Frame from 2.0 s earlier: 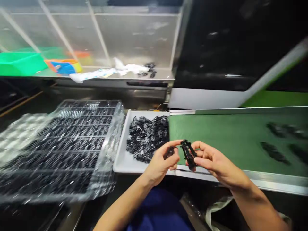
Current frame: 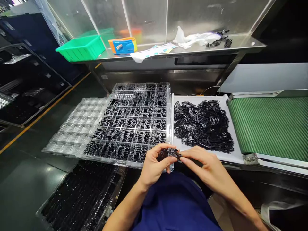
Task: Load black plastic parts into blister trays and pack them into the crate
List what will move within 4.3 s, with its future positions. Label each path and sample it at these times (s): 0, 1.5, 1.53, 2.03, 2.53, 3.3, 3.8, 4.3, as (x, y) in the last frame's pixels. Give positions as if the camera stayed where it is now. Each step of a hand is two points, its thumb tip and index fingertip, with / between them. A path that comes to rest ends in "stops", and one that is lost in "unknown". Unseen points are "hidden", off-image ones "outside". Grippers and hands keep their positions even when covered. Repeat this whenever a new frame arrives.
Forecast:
stack of black plastic parts: (168, 154) (174, 145) (176, 145) (241, 155) outside outside outside outside
smartphone: hidden hidden hidden hidden hidden (286, 182) (288, 176) hidden
left hand: (178, 157)/(176, 150) (181, 153)/(171, 131) (181, 152)/(172, 131) (226, 158)/(207, 133) outside outside outside (295, 166)/(280, 159)
right hand: (181, 160)/(174, 155) (179, 154)/(176, 153) (180, 154)/(177, 153) (231, 157)/(213, 153) (292, 166)/(292, 165) (273, 185)/(300, 195) (273, 175)/(299, 183) outside

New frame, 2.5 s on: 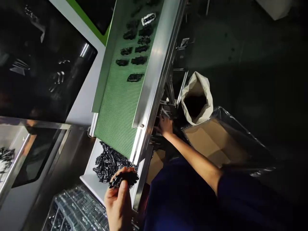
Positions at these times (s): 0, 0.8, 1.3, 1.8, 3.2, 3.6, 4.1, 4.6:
stack of black plastic parts: (124, 179) (125, 160) (123, 167) outside (102, 199) (106, 184) outside outside
black plastic part: (135, 78) (135, 78) (135, 78) (135, 78) (134, 85) (126, 110) (105, 227) hidden
left hand: (125, 179)/(124, 171) (128, 157)/(125, 153) (124, 166)/(123, 161) outside/(108, 223) (97, 199)/(108, 184) (100, 179)/(110, 168) outside/(113, 212) outside
right hand: (154, 126)/(156, 121) (171, 133)/(176, 121) (165, 129)/(169, 117) (149, 158)/(151, 143) (134, 86)/(135, 87) (119, 114)/(124, 114) outside outside

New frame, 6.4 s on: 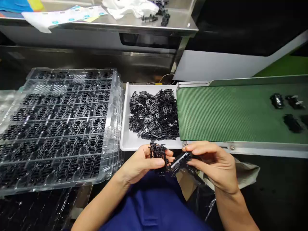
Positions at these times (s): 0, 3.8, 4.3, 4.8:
stack of black plastic parts: (158, 157) hidden hidden (229, 146)
right hand: (188, 161)/(195, 154) outside outside outside

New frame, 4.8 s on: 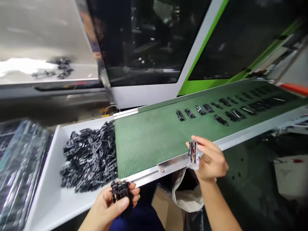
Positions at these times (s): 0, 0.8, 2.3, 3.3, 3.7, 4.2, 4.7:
stack of black plastic parts: (121, 194) outside (118, 201) (122, 191) (104, 203) outside outside
black plastic part: (193, 153) outside (154, 206) (146, 180) (125, 187) (96, 194) (93, 198)
left hand: (130, 198)/(133, 187) outside (126, 206)/(132, 197) (129, 202)/(132, 187) (108, 216)/(116, 199) outside/(87, 198) outside/(90, 198)
right hand: (190, 147)/(198, 148) outside (149, 198)/(158, 197) (145, 173)/(150, 169) (128, 176)/(130, 175) (100, 186)/(94, 183) (95, 193)/(88, 189)

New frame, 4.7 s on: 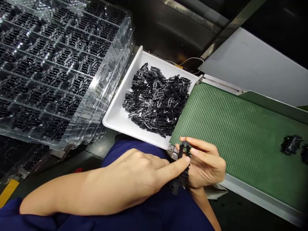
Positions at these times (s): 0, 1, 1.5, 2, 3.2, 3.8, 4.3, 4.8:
stack of black plastic parts: (176, 184) hidden hidden hidden (111, 128) (114, 135) (90, 147) (84, 150)
black plastic part: (184, 157) (254, 203) hidden hidden hidden hidden hidden hidden
black plastic part: (291, 144) (291, 144) (291, 144) (299, 135) (138, 132) (127, 135) (103, 147) hidden
right hand: (175, 147)/(191, 150) (247, 187)/(261, 202) outside (285, 143)/(295, 121) (128, 138)/(137, 117) (119, 153)/(125, 117) (104, 165)/(97, 131) (96, 166)/(88, 137)

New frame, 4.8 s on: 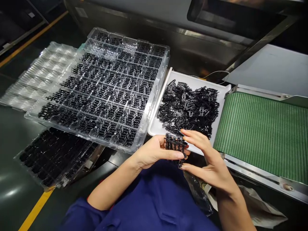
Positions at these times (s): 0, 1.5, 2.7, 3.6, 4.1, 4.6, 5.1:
stack of black plastic parts: (175, 150) (168, 152) (169, 153) (173, 164) (176, 162) (177, 161) (178, 164)
black plastic part: hidden (184, 150) (182, 156) hidden hidden hidden hidden
left hand: (186, 157)/(188, 148) (176, 154)/(179, 148) (180, 159)/(179, 147) (182, 171)/(185, 161) (190, 178)/(189, 163) (188, 176)/(184, 168) (184, 173)/(185, 164)
right hand: (180, 164)/(183, 138) (187, 162)/(186, 137) (184, 167)/(185, 158) (184, 181)/(189, 155) (188, 170)/(186, 156) (179, 164)/(178, 157) (188, 139)/(185, 136)

